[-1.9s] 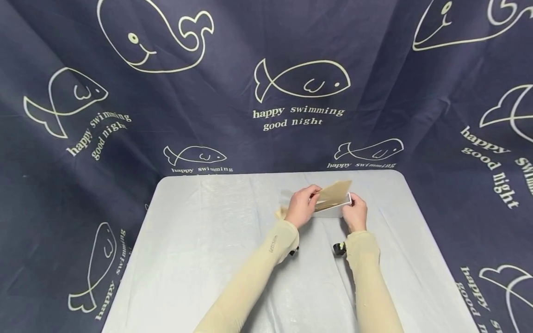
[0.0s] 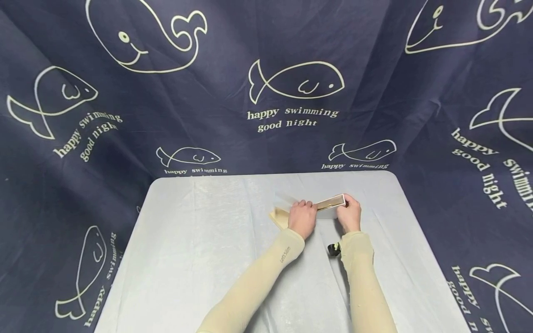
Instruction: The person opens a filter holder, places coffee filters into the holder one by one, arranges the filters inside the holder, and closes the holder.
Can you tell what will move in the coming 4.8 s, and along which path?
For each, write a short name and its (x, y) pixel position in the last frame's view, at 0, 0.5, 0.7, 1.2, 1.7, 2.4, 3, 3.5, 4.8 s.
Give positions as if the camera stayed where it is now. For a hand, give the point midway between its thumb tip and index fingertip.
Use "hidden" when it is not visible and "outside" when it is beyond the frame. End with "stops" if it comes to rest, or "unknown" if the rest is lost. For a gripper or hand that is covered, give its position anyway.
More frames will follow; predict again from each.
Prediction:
white filter holder with translucent lid: (327, 208) (328, 209) (325, 210) (324, 210) (321, 210) (322, 211) (322, 211) (321, 211) (316, 213)
brown paper coffee filter: (280, 217) (280, 217) (280, 217) (280, 217) (285, 222) (276, 221) (259, 202) (256, 200) (266, 201)
left hand: (320, 210) (320, 211) (298, 207) (277, 215) (281, 220) (272, 213) (256, 198) (255, 195) (280, 207)
right hand: (344, 203) (344, 203) (343, 203) (344, 204) (344, 204) (344, 204) (344, 204) (345, 203) (288, 192)

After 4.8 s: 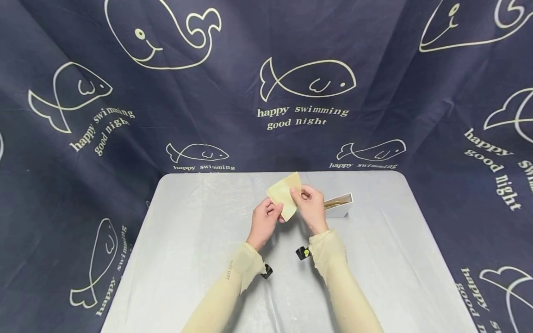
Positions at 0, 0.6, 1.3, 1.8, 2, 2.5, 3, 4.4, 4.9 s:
brown paper coffee filter: (285, 194) (288, 199) (290, 194) (294, 199) (293, 203) (293, 195) (294, 201) (291, 202) (296, 193)
right hand: (296, 189) (299, 183) (306, 185) (307, 183) (302, 191) (308, 186) (307, 183) (301, 190) (308, 186)

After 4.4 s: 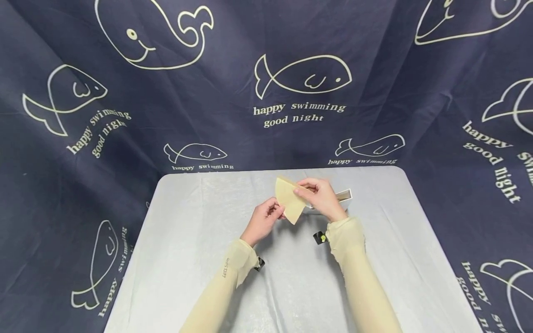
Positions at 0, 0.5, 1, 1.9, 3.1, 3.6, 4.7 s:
white filter holder with translucent lid: (342, 199) (342, 199) (342, 199) (342, 199) (330, 207) (320, 207) (320, 211)
brown paper coffee filter: (289, 200) (294, 190) (289, 190) (291, 194) (297, 189) (311, 189) (323, 196)
left hand: (290, 210) (286, 200) (287, 198) (283, 196) (289, 192) (301, 190) (315, 198)
right hand: (299, 188) (306, 183) (303, 185) (307, 192) (346, 200) (334, 199) (337, 203)

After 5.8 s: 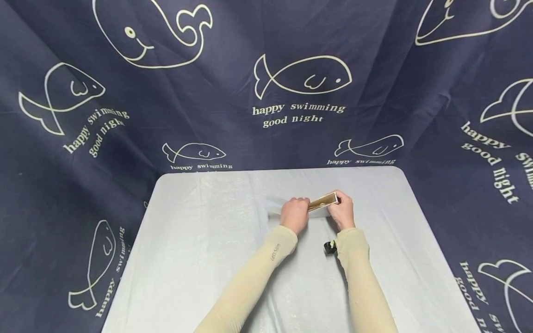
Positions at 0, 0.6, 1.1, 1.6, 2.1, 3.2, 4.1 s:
left hand: (311, 207) (313, 209) (313, 208) (304, 196) (278, 199) (308, 197) (326, 200)

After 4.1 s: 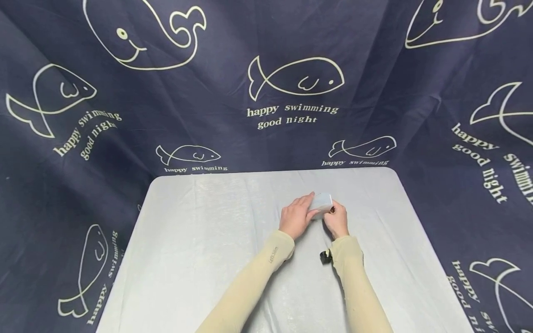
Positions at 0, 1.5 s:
white filter holder with translucent lid: (321, 206) (277, 209)
left hand: (321, 201) (270, 211)
right hand: (332, 207) (296, 195)

